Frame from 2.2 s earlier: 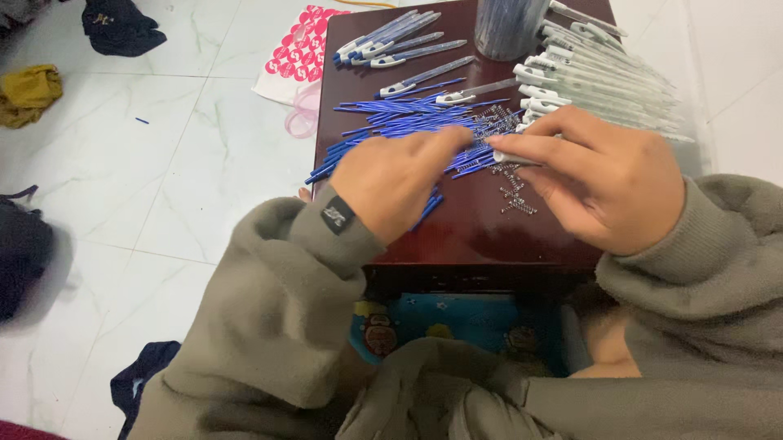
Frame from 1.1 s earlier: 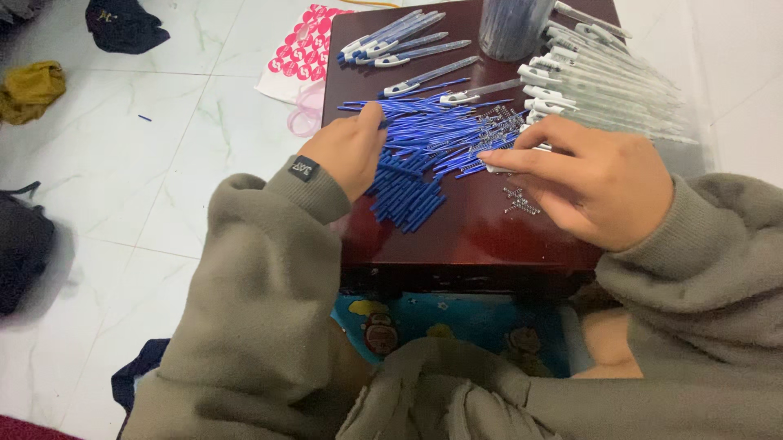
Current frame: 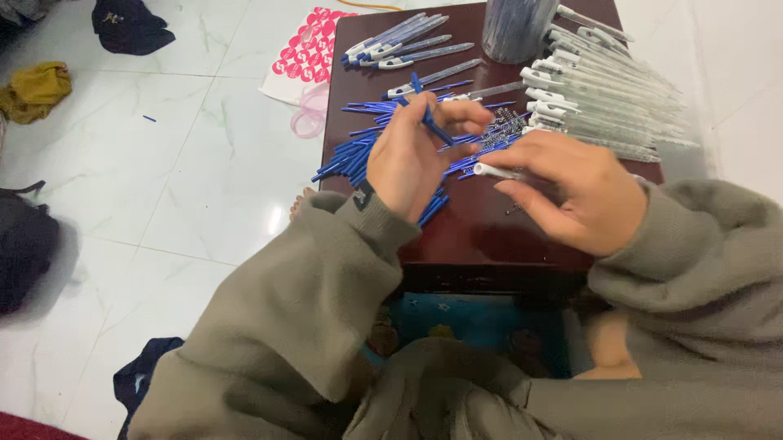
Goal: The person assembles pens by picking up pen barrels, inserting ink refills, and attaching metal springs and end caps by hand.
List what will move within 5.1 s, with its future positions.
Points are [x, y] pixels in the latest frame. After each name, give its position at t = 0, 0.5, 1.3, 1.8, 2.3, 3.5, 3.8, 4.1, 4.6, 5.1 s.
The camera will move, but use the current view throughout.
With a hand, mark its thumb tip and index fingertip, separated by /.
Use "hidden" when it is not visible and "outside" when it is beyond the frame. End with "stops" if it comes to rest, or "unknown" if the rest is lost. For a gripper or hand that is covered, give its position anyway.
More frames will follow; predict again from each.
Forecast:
clear pen barrel with white clip: [520, 177] [515, 185] [504, 170] [505, 170] [517, 181] [517, 183] [527, 148] [533, 140] stops
short blue plastic pen tube: [428, 122] [449, 141] [450, 110] [450, 112] [453, 132] [477, 134] [482, 134] [486, 123] [494, 118] [494, 120]
short blue plastic pen tube: [422, 93] [441, 107] [468, 115] [467, 112] [449, 105] [472, 118] [437, 80] [455, 105] [461, 114] [468, 121]
left hand: [424, 96]/[445, 120] [448, 109]/[458, 154] [473, 121]/[486, 136] [473, 116]/[515, 91] [454, 112]/[492, 100] [475, 128]/[478, 142] [448, 113]/[436, 117] [445, 129]/[434, 121] [449, 134]/[444, 127] [451, 137]/[460, 117]
right hand: [504, 184]/[485, 162] [491, 181]/[484, 161] [494, 176]/[504, 134] [489, 179]/[501, 127] [486, 177]/[485, 138] [489, 176]/[493, 160] [519, 147]/[495, 128] [527, 141]/[504, 120] [530, 134]/[511, 115] [530, 136]/[511, 117]

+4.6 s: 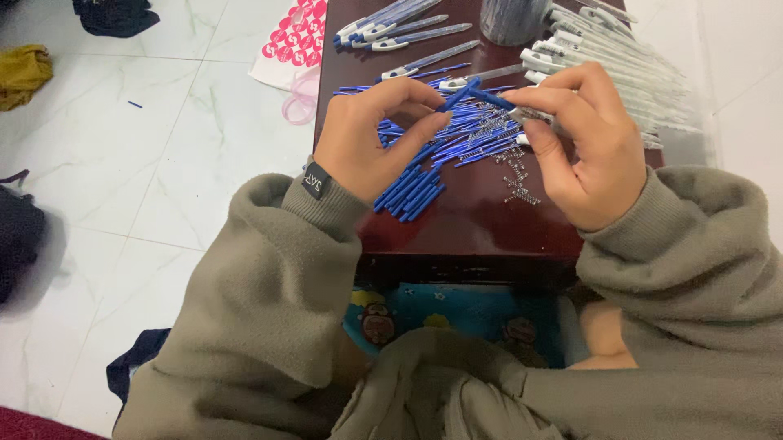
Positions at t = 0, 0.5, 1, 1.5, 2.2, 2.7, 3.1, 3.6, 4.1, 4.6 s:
clear pen barrel with white clip: [538, 120] [536, 120] [534, 136] [537, 134] [526, 144] hidden hidden hidden [528, 153] hidden
short blue plastic pen tube: [493, 99] [493, 101] [490, 122] [488, 116] [482, 132] [479, 143] [484, 148] [490, 144] [493, 153] [483, 154]
short blue plastic pen tube: [459, 95] [466, 103] [464, 120] [451, 121] [432, 123] [442, 146] [455, 162] [457, 153] [467, 180] [447, 146]
left hand: [447, 117]/[441, 109] [449, 120]/[458, 99] [462, 131]/[482, 99] [463, 124]/[436, 137] [476, 135]/[433, 141] [468, 152]/[452, 147] [458, 159]/[454, 158] [453, 156]/[454, 161] [448, 164]/[469, 169] [478, 160]/[449, 165]
right hand: [531, 116]/[511, 96] [530, 119]/[511, 99] [513, 134]/[491, 116] [512, 132]/[498, 117] [510, 137]/[485, 129] [506, 145]/[481, 134] [532, 150]/[487, 140] [537, 142]/[504, 133] [526, 153]/[507, 127] [521, 161]/[493, 149]

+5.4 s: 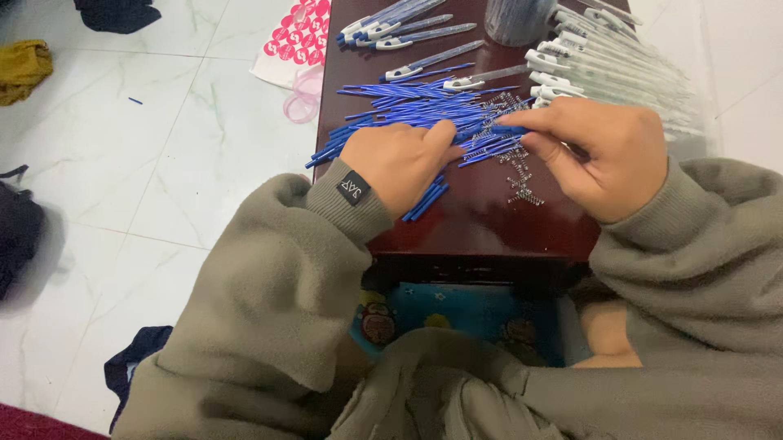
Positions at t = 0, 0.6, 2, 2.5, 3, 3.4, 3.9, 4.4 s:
clear pen barrel with white clip: hidden hidden [553, 146] [553, 140] [551, 171] [582, 141] [573, 129] [604, 96]
short blue plastic pen tube: [508, 130] hidden [504, 138] [499, 143] [510, 166] [493, 155] [477, 145] [454, 149]
left hand: [462, 153]/[431, 150] [462, 166]/[429, 164] [477, 154]/[444, 164] [477, 158]/[444, 161] [513, 185]/[501, 202] [495, 174]/[488, 174] [479, 154]/[464, 173] [456, 157]/[433, 164]
right hand: [529, 133]/[503, 125] [532, 135]/[499, 130] [523, 157]/[507, 117] [533, 147]/[517, 105] [584, 139]/[544, 152] [581, 133]/[591, 116] [587, 133]/[594, 108] [596, 100]/[621, 80]

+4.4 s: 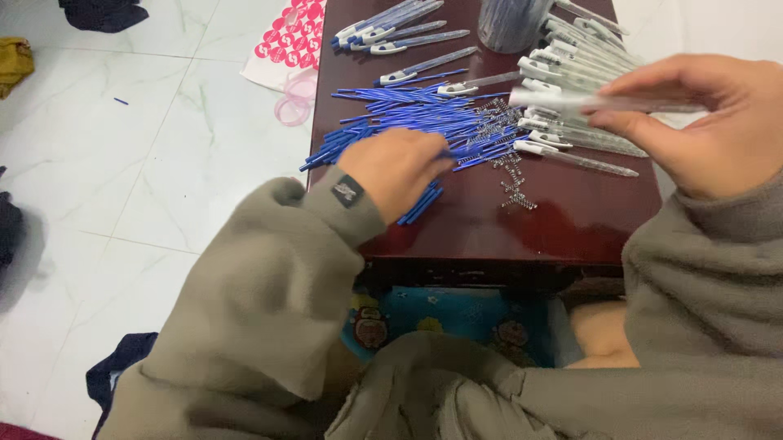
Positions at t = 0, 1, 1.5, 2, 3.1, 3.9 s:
clear pen barrel with white clip: [593, 104] [583, 104] [567, 111] [547, 116] [541, 120] [542, 122]
short blue plastic pen tube: [448, 154] [470, 172] [472, 188] stops
left hand: [450, 162]/[427, 168] [466, 179]/[454, 172] [472, 154]/[448, 135] [411, 125]/[405, 123] [406, 109]/[396, 108] [380, 100]/[404, 101]
right hand: [586, 107]/[610, 89] [562, 136]/[570, 100] [552, 144]/[565, 119] [543, 147]/[547, 124] [538, 126]/[536, 124] [538, 128]/[529, 118]

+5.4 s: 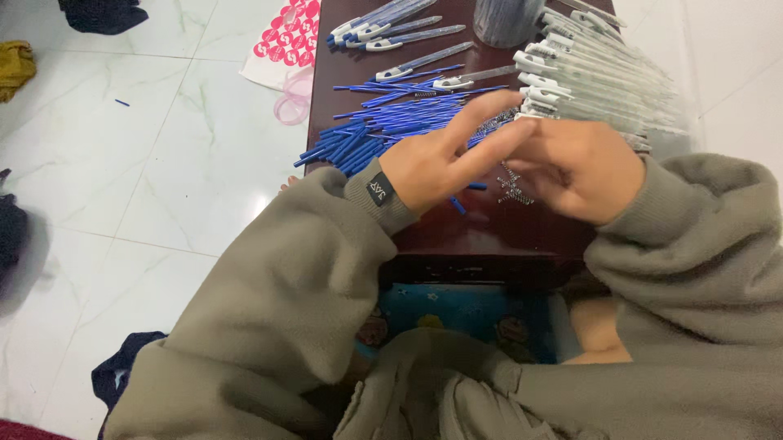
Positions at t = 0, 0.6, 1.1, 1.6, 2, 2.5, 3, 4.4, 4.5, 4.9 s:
clear pen barrel with white clip: [533, 122] [564, 70] [564, 74] [559, 108] [560, 106] [563, 102] [567, 99] [541, 168] [539, 174] [506, 112]
short blue plastic pen tube: [473, 186] hidden hidden [446, 86] [434, 81] [431, 81] [427, 79] [491, 175] [488, 179] hidden
thin blue ink refill: hidden [518, 47] [515, 53] [486, 103] [485, 105] [487, 101] [486, 97] hidden hidden hidden
left hand: [469, 165]/[526, 132] [477, 190]/[467, 159] [498, 152]/[485, 167] [445, 78]/[444, 40] [433, 72]/[432, 50] [428, 69]/[430, 49] [425, 68]/[426, 51] [497, 185]/[482, 172] [495, 189]/[478, 176] [451, 118]/[465, 127]
right hand: [525, 167]/[501, 162] [588, 81]/[557, 60] [589, 90]/[555, 65] [573, 107]/[530, 106] [568, 107]/[532, 105] [572, 109]/[533, 101] [584, 110]/[533, 99] [533, 178]/[517, 127] [533, 180]/[510, 136] [521, 146]/[548, 69]

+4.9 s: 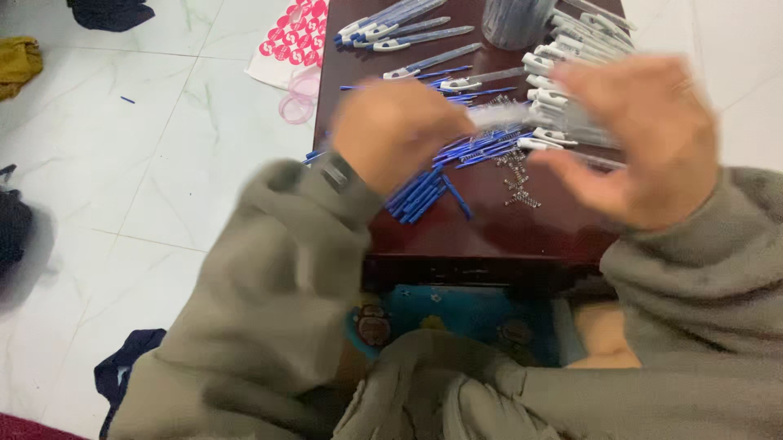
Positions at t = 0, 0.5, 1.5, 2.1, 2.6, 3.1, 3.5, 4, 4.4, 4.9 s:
clear pen barrel with white clip: [514, 115] [424, 36] [432, 56] stops
clear pen barrel with white clip: [577, 155] [578, 156] [563, 146] [539, 146] [536, 147] [546, 115] [556, 113] [552, 125] [554, 121] [546, 130]
thin blue ink refill: hidden hidden hidden hidden hidden hidden hidden hidden [478, 92] [486, 110]
left hand: [458, 121]/[472, 129] [381, 57]/[368, 41] [471, 166]/[461, 152] [488, 149]/[483, 147] [491, 154]/[483, 151] [405, 93]/[420, 100] [396, 110]/[390, 108] [399, 99]/[390, 97] [433, 75]/[429, 98] [437, 78]/[442, 108]
right hand: [528, 149]/[557, 73] [548, 167]/[550, 144] [540, 147]/[537, 132] [536, 147]/[517, 135] [530, 150]/[512, 134] [555, 123]/[538, 74] [569, 113]/[537, 83] [582, 131]/[524, 109] [568, 115]/[536, 92] [558, 125]/[524, 111]

